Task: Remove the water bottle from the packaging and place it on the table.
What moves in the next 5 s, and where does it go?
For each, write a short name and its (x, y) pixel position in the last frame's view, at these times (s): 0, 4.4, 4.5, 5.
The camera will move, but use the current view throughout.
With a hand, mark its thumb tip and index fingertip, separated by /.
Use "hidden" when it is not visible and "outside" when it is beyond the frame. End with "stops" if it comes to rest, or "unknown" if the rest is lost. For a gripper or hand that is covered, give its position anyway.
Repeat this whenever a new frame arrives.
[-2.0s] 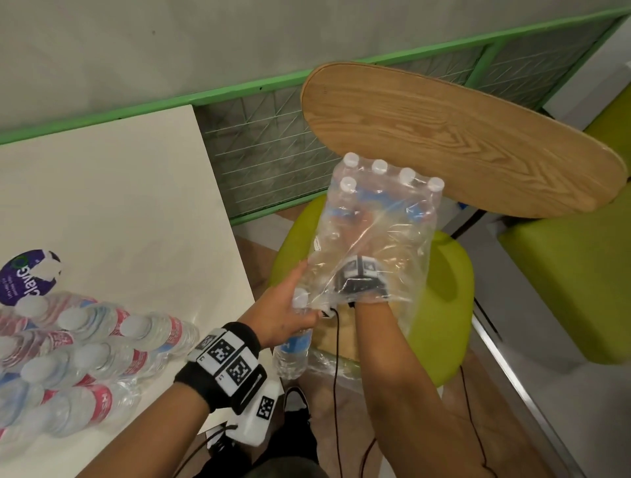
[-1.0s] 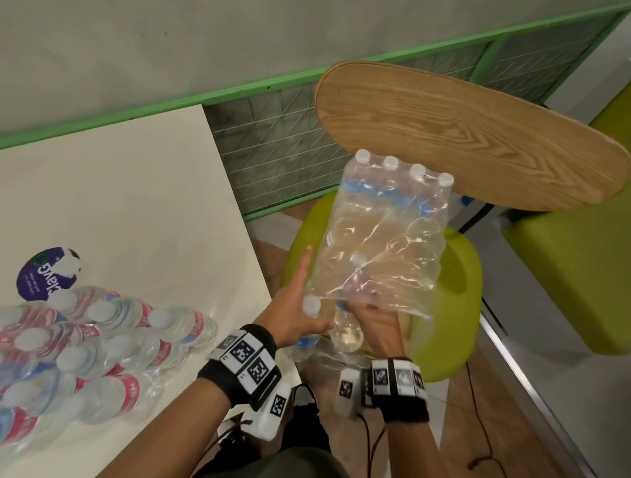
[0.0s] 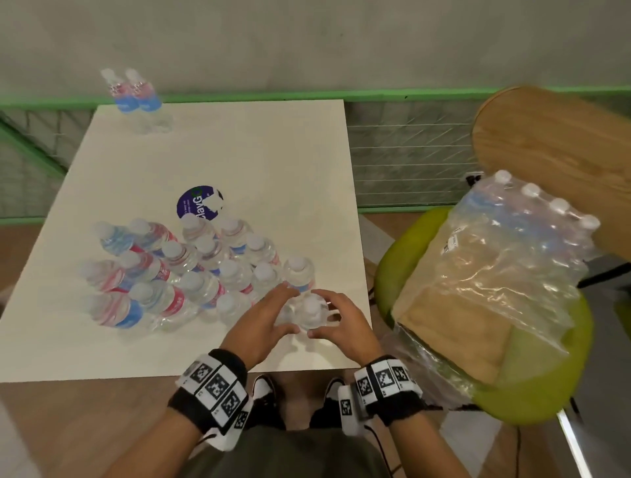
small water bottle: (283, 313) (271, 317) stops
small water bottle: hidden (433, 312) (425, 316) (287, 364)
small water bottle: hidden (480, 311) (472, 337) (356, 373)
left hand: (300, 325)/(302, 291) (462, 307)/(465, 263) (453, 312)/(458, 269) (319, 368)/(315, 356)
right hand: (306, 335)/(312, 293) (463, 321)/(468, 313) (453, 347)/(468, 326) (355, 404)/(350, 351)

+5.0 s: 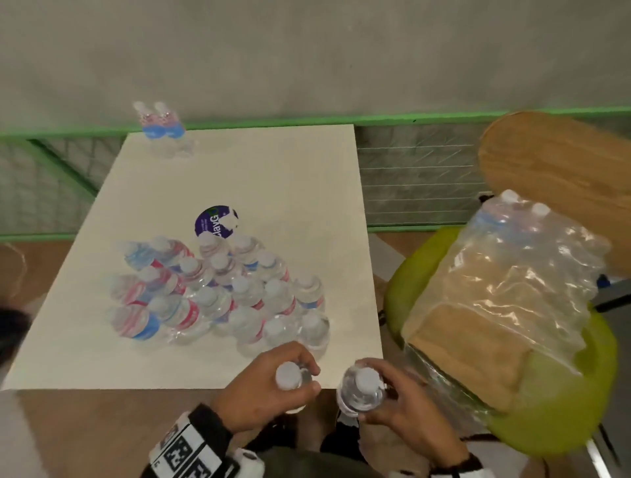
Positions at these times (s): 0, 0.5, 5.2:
small water bottle: (291, 379) (156, 366) hidden
small water bottle: (361, 391) (207, 371) (210, 347)
small water bottle: (495, 214) hidden (429, 334)
left hand: (322, 384)/(319, 372) (176, 356)/(169, 353) (475, 333)/(492, 301)
right hand: (360, 424)/(355, 369) (197, 395)/(196, 355) unknown

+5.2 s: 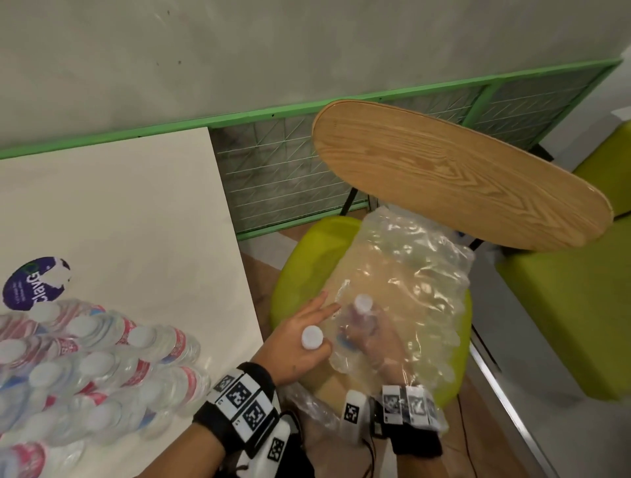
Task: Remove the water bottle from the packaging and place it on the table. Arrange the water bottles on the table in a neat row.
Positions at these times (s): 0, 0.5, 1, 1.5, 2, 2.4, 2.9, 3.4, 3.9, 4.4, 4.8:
clear plastic bottle packaging: hidden (395, 300) (395, 294) (398, 285) (398, 285) (398, 285) hidden hidden hidden hidden hidden
small water bottle: (312, 343) (329, 363) (325, 327) (329, 327) (269, 361) outside outside outside outside outside outside
small water bottle: hidden hidden (355, 328) (389, 355) (335, 402) (161, 340) outside (25, 298) (23, 308) outside outside
left hand: (333, 343)/(345, 302) (350, 370)/(346, 372) (350, 321)/(344, 323) (357, 325)/(356, 316) (291, 341)/(293, 335) outside outside outside outside outside outside

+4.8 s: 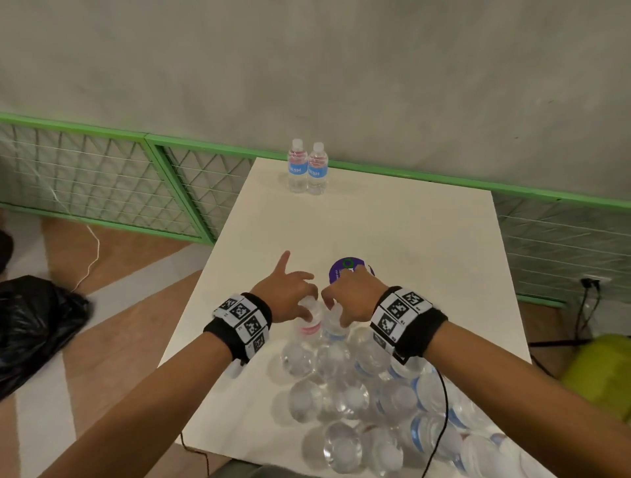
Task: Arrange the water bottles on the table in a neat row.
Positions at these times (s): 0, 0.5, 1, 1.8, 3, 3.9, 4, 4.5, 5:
small water bottle: (310, 319) (300, 258) (297, 198) (288, 190) (288, 176) (288, 174) stops
small water bottle: (336, 323) (330, 278) (341, 212) (337, 197) (341, 175) (335, 169) stops
left hand: (312, 316)/(314, 298) (311, 238)/(305, 227) (301, 187)/(303, 177) (290, 181)/(299, 170) (289, 178)/(289, 161) (288, 176)/(288, 160) (289, 176)/(288, 161) (292, 176)/(290, 162) (278, 175)/(275, 155)
right hand: (343, 319)/(330, 304) (328, 257)/(336, 252) (344, 199)/(341, 193) (337, 186)/(339, 178) (343, 176)/(348, 160) (337, 170)/(341, 153) (337, 170)/(341, 154) (337, 171)/(341, 154) (341, 184)/(354, 166)

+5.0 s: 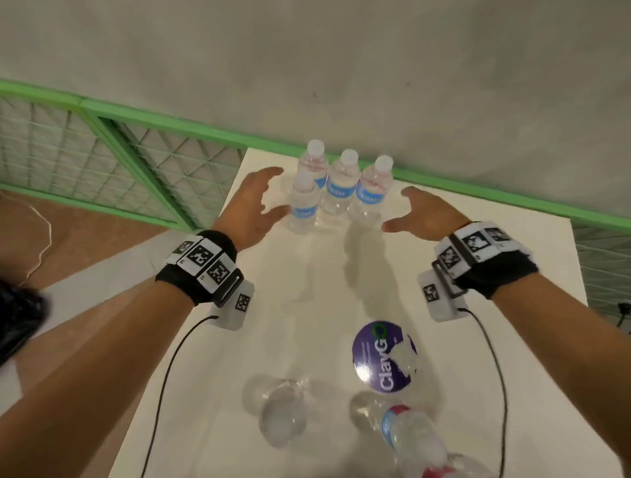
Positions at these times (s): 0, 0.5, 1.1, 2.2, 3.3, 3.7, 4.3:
small water bottle: (283, 412) (283, 412) (317, 305) (324, 254) (326, 251) (341, 232) (341, 214)
small water bottle: (406, 434) (405, 432) (387, 317) (388, 263) (390, 258) (403, 223) (401, 197)
left hand: (284, 207)/(281, 172) (264, 451)/(316, 394) (327, 331)/(327, 287) (328, 269)/(327, 227) (328, 259)/(329, 222) (342, 236)/(354, 195) (340, 210)/(350, 173)
right hand: (383, 226)/(402, 192) (451, 472)/(381, 427) (379, 339)/(391, 311) (394, 282)/(400, 242) (391, 279)/(402, 239) (410, 235)/(420, 204) (403, 207)/(418, 182)

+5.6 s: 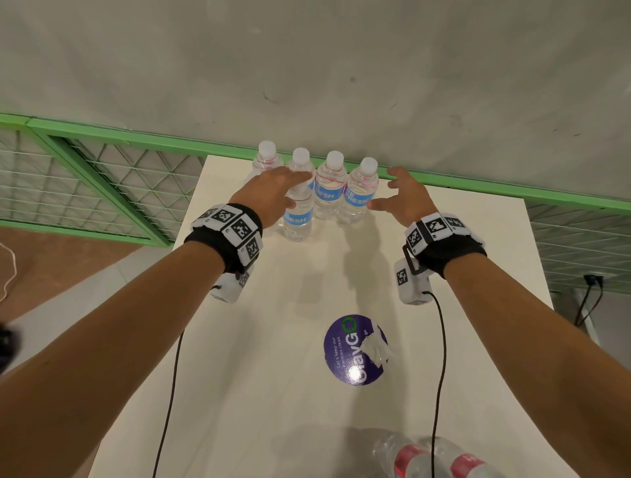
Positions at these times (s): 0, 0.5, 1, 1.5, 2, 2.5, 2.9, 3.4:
small water bottle: outside outside outside outside outside (346, 393) (322, 274) (323, 256)
small water bottle: (406, 458) (406, 458) (406, 458) (406, 458) outside (406, 373) (388, 282) (384, 263)
left hand: (287, 198)/(308, 171) (296, 196)/(308, 171) (281, 187)/(299, 173) (294, 204)/(309, 167) outside (348, 405)/(362, 366) (330, 288)/(336, 241) (322, 264)/(336, 223)
right hand: (367, 203)/(387, 173) (379, 212)/(402, 186) (352, 232)/(368, 216) (366, 259)/(374, 242) outside (419, 380)/(407, 360) (395, 302)/(397, 255) (387, 283)/(398, 245)

